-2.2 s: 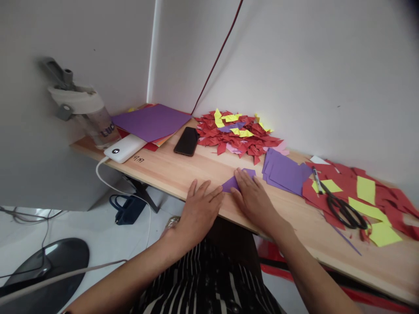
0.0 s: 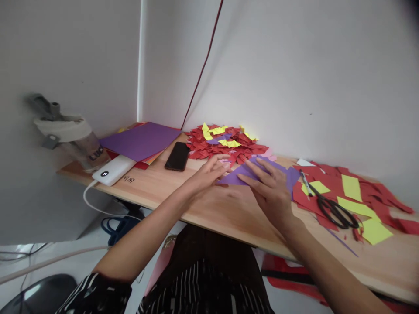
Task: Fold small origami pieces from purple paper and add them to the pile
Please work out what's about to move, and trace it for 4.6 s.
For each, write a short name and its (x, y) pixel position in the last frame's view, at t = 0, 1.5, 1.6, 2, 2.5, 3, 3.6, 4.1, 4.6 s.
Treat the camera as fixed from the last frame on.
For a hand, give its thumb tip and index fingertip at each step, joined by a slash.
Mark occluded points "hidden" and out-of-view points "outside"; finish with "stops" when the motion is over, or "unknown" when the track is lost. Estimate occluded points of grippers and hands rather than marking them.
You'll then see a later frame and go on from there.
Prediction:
folded purple paper: (240, 175) (239, 156) (238, 155) (228, 142) (233, 146) (234, 146) (233, 146) (236, 147) (238, 152)
black scissors: (331, 208) hidden hidden (254, 174) (259, 181) (259, 177) (267, 174) (259, 178) (258, 178)
left hand: (230, 167)/(232, 160) (235, 161)/(236, 156) (235, 159)/(235, 155) (225, 149)/(224, 141) (229, 153)/(229, 144) (230, 154)/(231, 145) (230, 154)/(230, 148) (232, 156)/(233, 150) (233, 160)/(236, 155)

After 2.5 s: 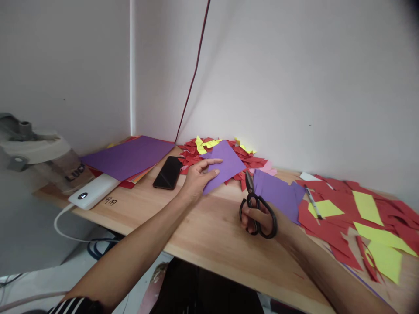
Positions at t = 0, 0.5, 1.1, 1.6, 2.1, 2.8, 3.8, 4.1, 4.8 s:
folded purple paper: (225, 163) (227, 162) (225, 162) (229, 164) (232, 169) (232, 171) (233, 175) (233, 177) (233, 178)
black scissors: (255, 207) (254, 204) (263, 201) (254, 204) stops
left hand: (221, 172)/(221, 160) (222, 172)/(223, 161) (222, 172)/(222, 165) (224, 174)/(226, 167) (226, 178)/(230, 172) (228, 179)/(231, 173) (231, 182)/(234, 176) stops
right hand: (241, 208)/(245, 218) (252, 196)/(238, 208) (266, 195)/(246, 207) (254, 198)/(240, 211) (249, 198)/(239, 213) (246, 199)/(241, 214) (246, 201)/(242, 216) (245, 201)/(246, 217) unknown

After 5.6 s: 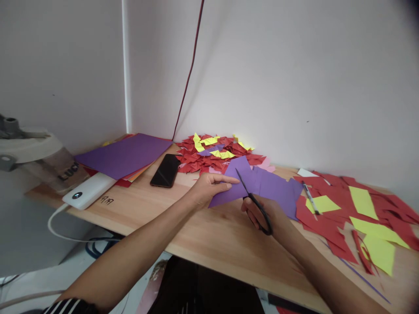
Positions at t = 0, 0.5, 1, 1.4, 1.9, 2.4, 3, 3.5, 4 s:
folded purple paper: (234, 183) (232, 185) (232, 188) (233, 189) (232, 190) (232, 196) (233, 197) (232, 198) (211, 180)
left hand: (234, 187)/(238, 182) (230, 182)/(234, 178) (232, 185)/(237, 182) (232, 187)/(237, 182) (233, 187)/(238, 183) (235, 191)/(240, 188) (236, 192)/(241, 189) (235, 192)/(241, 189) (212, 168)/(216, 165)
right hand: (243, 198)/(243, 211) (242, 202)/(244, 214) (243, 203)/(251, 220) (243, 201)/(250, 218) (243, 202)/(252, 221) (243, 202)/(253, 222) (242, 201)/(253, 219) (242, 201)/(252, 217) unknown

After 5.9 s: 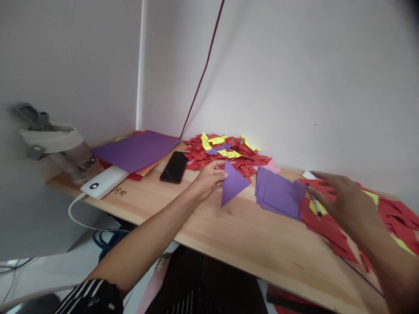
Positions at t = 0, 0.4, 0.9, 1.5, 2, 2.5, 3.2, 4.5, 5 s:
folded purple paper: (234, 182) (231, 185) (238, 181) (238, 185) (238, 188) (236, 189) (236, 190) (239, 194) (247, 190)
left hand: (232, 175)/(228, 165) (231, 177)/(228, 168) (240, 184)/(239, 178) (236, 188)/(244, 182) (237, 188)/(243, 188) (235, 189)/(238, 191) (234, 190)/(236, 192) (235, 192)/(241, 177) (244, 191)/(238, 186)
right hand: (307, 186)/(309, 176) (241, 192)/(234, 187) (247, 183)/(247, 190) (247, 188)/(250, 198) (246, 190)/(249, 198) (245, 192)/(247, 199) (244, 193)/(247, 200) (242, 187)/(242, 187) (247, 182)/(249, 188)

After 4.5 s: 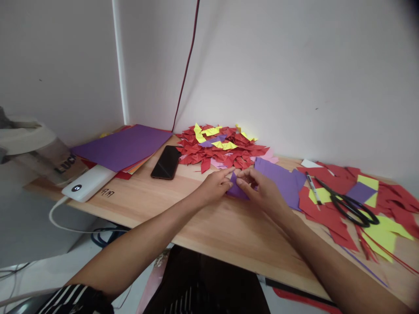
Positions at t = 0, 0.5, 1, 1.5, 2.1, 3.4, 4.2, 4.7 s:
folded purple paper: (236, 188) (243, 184) (246, 182) (245, 182) (246, 185) (236, 173) stops
left hand: (231, 185)/(237, 170) (240, 185)/(234, 179) (244, 185)/(239, 188) (242, 183)/(233, 183) (244, 189)/(236, 196) (232, 178)/(229, 185) (238, 181)/(231, 188) (235, 179)/(230, 187)
right hand: (238, 181)/(238, 181) (244, 175)/(246, 181) (248, 172)/(250, 178) (248, 172)/(251, 178) (245, 173)/(248, 180) (243, 182)/(253, 193) (239, 186)/(243, 195) (240, 186)/(245, 196)

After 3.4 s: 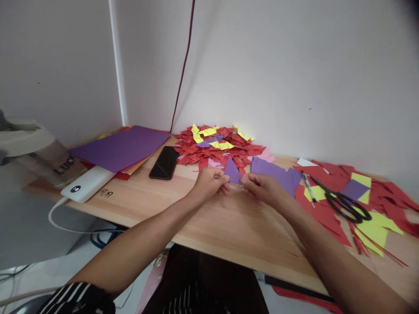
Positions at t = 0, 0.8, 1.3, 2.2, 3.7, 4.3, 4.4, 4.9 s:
folded purple paper: (232, 172) (237, 174) (234, 174) (239, 177) (241, 180) (245, 191) (245, 191) (231, 183)
left hand: (229, 177)/(226, 184) (235, 180)/(228, 187) (232, 178)/(227, 186) (236, 183)/(229, 190) (234, 178)/(229, 185) (239, 183)/(235, 189) (240, 182)/(236, 189) (232, 172)/(228, 176)
right hand: (240, 181)/(249, 192) (235, 184)/(240, 194) (236, 185)/(242, 194) (233, 184)/(236, 199) (235, 181)/(243, 188) stops

